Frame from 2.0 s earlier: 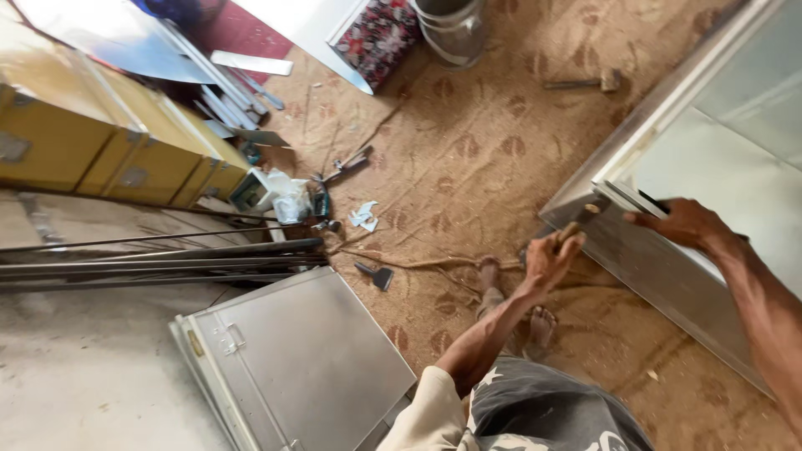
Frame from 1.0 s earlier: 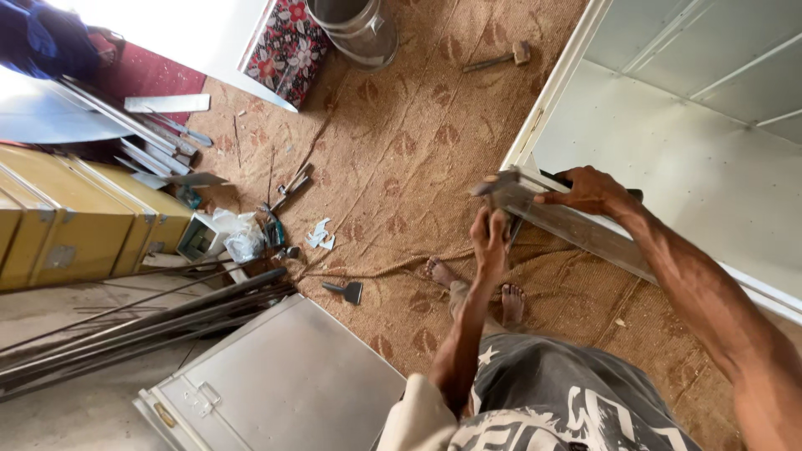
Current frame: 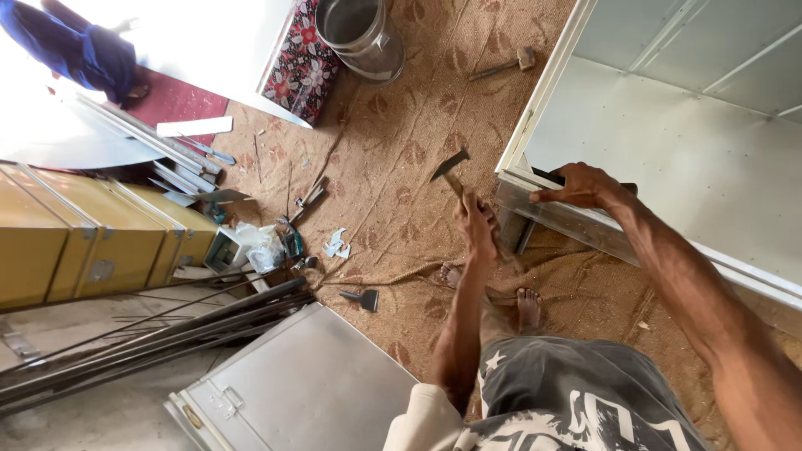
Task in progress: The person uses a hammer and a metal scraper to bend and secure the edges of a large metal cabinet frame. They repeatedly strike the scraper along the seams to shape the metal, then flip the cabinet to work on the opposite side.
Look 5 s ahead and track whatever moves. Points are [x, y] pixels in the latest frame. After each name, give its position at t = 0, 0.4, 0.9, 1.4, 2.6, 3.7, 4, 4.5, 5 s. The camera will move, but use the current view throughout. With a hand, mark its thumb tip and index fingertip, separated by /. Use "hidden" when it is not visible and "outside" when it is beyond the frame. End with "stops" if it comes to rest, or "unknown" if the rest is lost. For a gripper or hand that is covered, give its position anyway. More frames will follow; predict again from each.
small metal hammer: [460, 189] [477, 133] [468, 144] [460, 121] [480, 137] [490, 168] [492, 193] [487, 189] [483, 171]
wide metal scraper with long handle: [558, 179] [558, 128] [554, 131] [558, 134] [562, 136] [514, 41] [501, 65] stops
left hand: [472, 180]/[486, 202] [478, 132]/[488, 153] [473, 146]/[483, 167] [466, 125]/[458, 145] [476, 141]/[479, 163] [529, 162]/[544, 170] [521, 178]/[543, 183] [526, 173]/[536, 173] [520, 164]/[535, 167]
right hand: [525, 205]/[545, 193] [529, 148]/[541, 136] [534, 150]/[545, 143] [538, 152]/[544, 142] [539, 152]/[545, 143] [522, 69]/[505, 77] [509, 84]/[495, 98] [502, 92]/[491, 103] [501, 89]/[491, 101]

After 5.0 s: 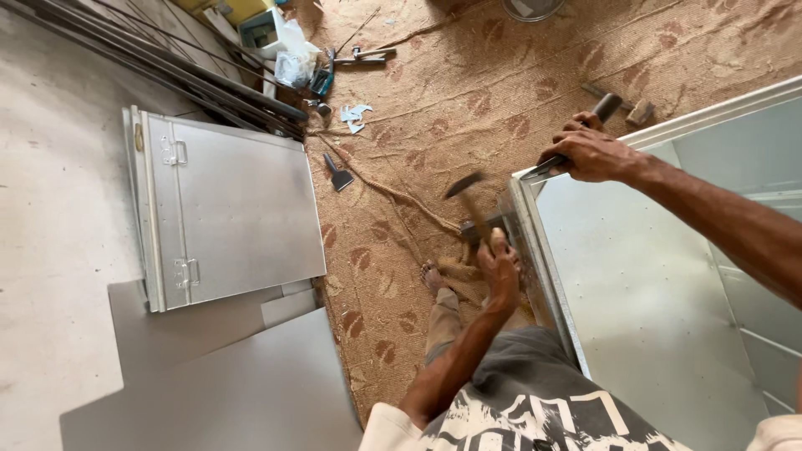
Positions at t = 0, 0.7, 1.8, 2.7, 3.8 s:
small metal hammer: [475, 213] [495, 202] [490, 218] [509, 208] [467, 202]
wide metal scraper with long handle: [570, 144] [569, 146] [565, 232] [567, 242] [568, 247]
left hand: [503, 236]/[512, 248] [506, 231]/[506, 245] [479, 252]/[483, 212] [491, 234]/[502, 206] [484, 217]/[467, 191]
right hand: [555, 165]/[538, 166] [554, 165]/[544, 167] [515, 202]/[519, 208] [518, 212]/[519, 218] [516, 214]/[526, 223]

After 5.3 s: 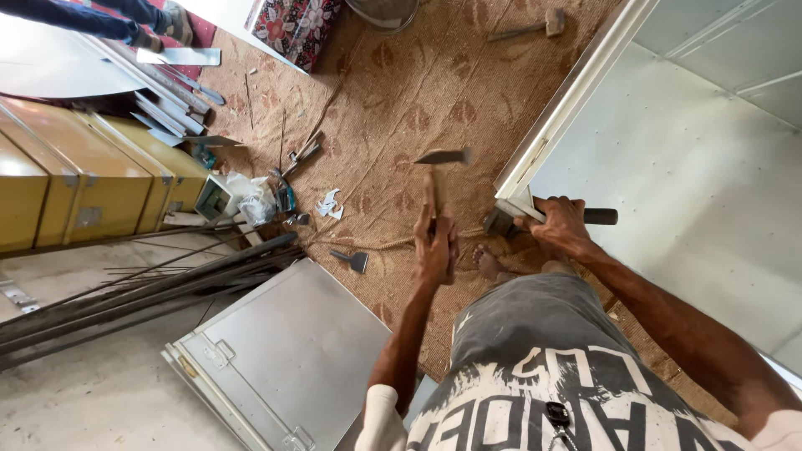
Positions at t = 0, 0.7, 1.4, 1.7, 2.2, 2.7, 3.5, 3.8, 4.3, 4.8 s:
small metal hammer: [432, 190] [496, 223] [461, 212] [466, 224] [468, 224] [475, 213] [444, 199] [433, 174] [433, 174] hidden
wide metal scraper with long handle: [583, 215] [583, 212] [576, 212] [575, 218] [576, 214] [579, 212] [575, 208] [640, 221] [501, 231] [617, 238]
large sheet-metal cabinet: [683, 157] [683, 157] [683, 157] [683, 157] [683, 157] [683, 157] [683, 157] [683, 157] [683, 157] outside
left hand: [453, 218]/[448, 197] [474, 250]/[487, 229] [475, 245]/[457, 211] [475, 253]/[465, 223] [483, 252]/[472, 221] [481, 228]/[484, 215] [449, 205]/[454, 223] [470, 211]/[475, 199] [504, 258]/[498, 255] [644, 263]/[608, 229]
right hand: [513, 220]/[527, 220] [515, 218]/[532, 223] [510, 222]/[525, 224] [508, 223]/[521, 225] [512, 223]/[523, 224] [517, 217]/[521, 212] [522, 216]/[551, 187] [628, 207]/[623, 210] [782, 340]/outside [799, 380]/outside

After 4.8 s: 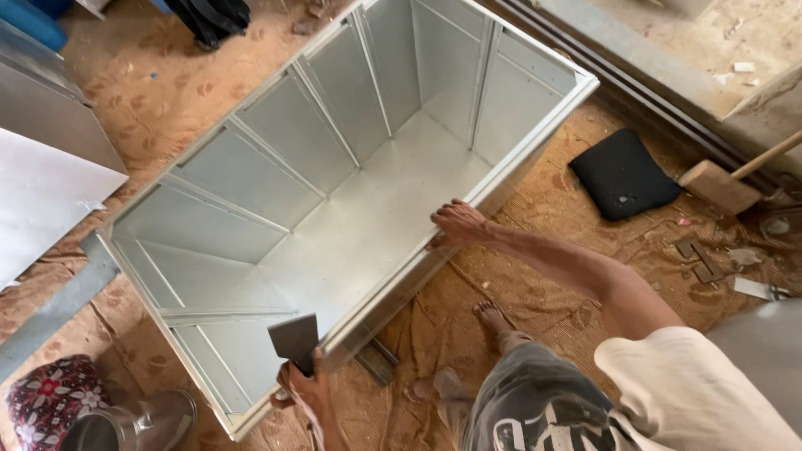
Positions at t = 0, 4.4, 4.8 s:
wide metal scraper with long handle: [298, 350] [213, 336] [209, 382]
large sheet-metal cabinet: [345, 213] [221, 224] [184, 247]
left hand: [316, 336]/[299, 349] [224, 326]/[220, 335] [216, 389]/[215, 388]
right hand: [415, 255]/[432, 226] [164, 212]/[150, 179] [171, 235]/[175, 209]

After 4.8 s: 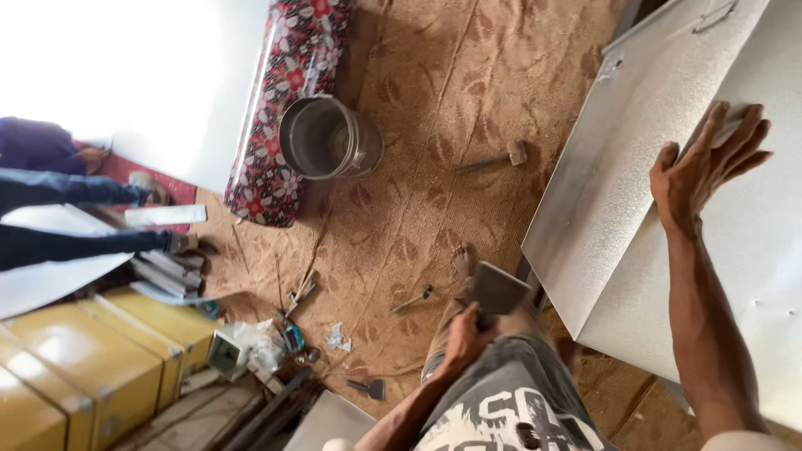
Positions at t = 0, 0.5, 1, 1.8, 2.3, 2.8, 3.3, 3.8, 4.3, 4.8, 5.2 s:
wide metal scraper with long handle: [493, 299] [416, 238] [703, 175] outside outside outside outside outside [798, 84] [766, 122] [740, 164]
large sheet-metal cabinet: [689, 207] [740, 168] [678, 236] stops
wooden mallet: [503, 158] [503, 158] [503, 158] [511, 150] [585, 114] [699, 5] [640, 20] [638, 63] [640, 64] [595, 111] [573, 151]
left hand: [497, 324]/[489, 310] [426, 254]/[424, 256] [510, 187]/[512, 182] [511, 143]/[503, 129] [591, 140]/[583, 152] [698, 43]/[682, 77] [670, 62]/[663, 95] [674, 104]/[668, 135] [650, 109]/[648, 132] [618, 156]/[616, 177] [598, 200]/[596, 222]
right hand: [681, 137]/[733, 103] [675, 128]/[721, 102] [691, 145]/[742, 124] [547, 92]/[572, 82] outside outside outside [770, 27]/[798, 63] [758, 31]/outside [718, 81]/[769, 89] [692, 126]/[726, 149]

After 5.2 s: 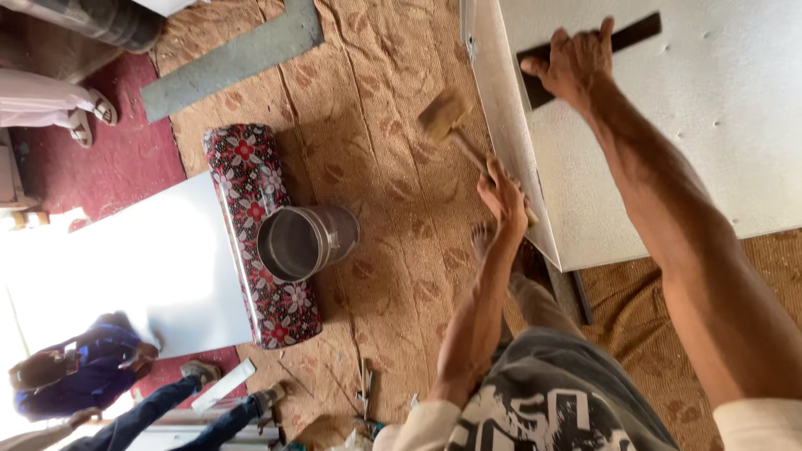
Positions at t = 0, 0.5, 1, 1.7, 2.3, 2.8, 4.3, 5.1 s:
wide metal scraper with long handle: [578, 60] [588, 110] [599, 160] [610, 208] [611, 216] [603, 318] [541, 281] [536, 268]
wooden mallet: [460, 135] [503, 173] [485, 232] [518, 268] [503, 256] [571, 231] [625, 302] [613, 260]
left hand: [498, 157]/[513, 174] [517, 205]/[527, 224] [525, 254]/[536, 268] [546, 297]/[550, 307] [499, 302]/[487, 274] [491, 273]/[524, 228] [584, 245]/[625, 283] [579, 203]/[613, 237]
right hand: [519, 61]/[562, 58] [533, 110]/[577, 102] [542, 161]/[587, 146] [549, 209]/[592, 189] [558, 223]/[594, 209] [580, 275]/[600, 293] [579, 297]/[569, 292] [576, 286]/[571, 291]

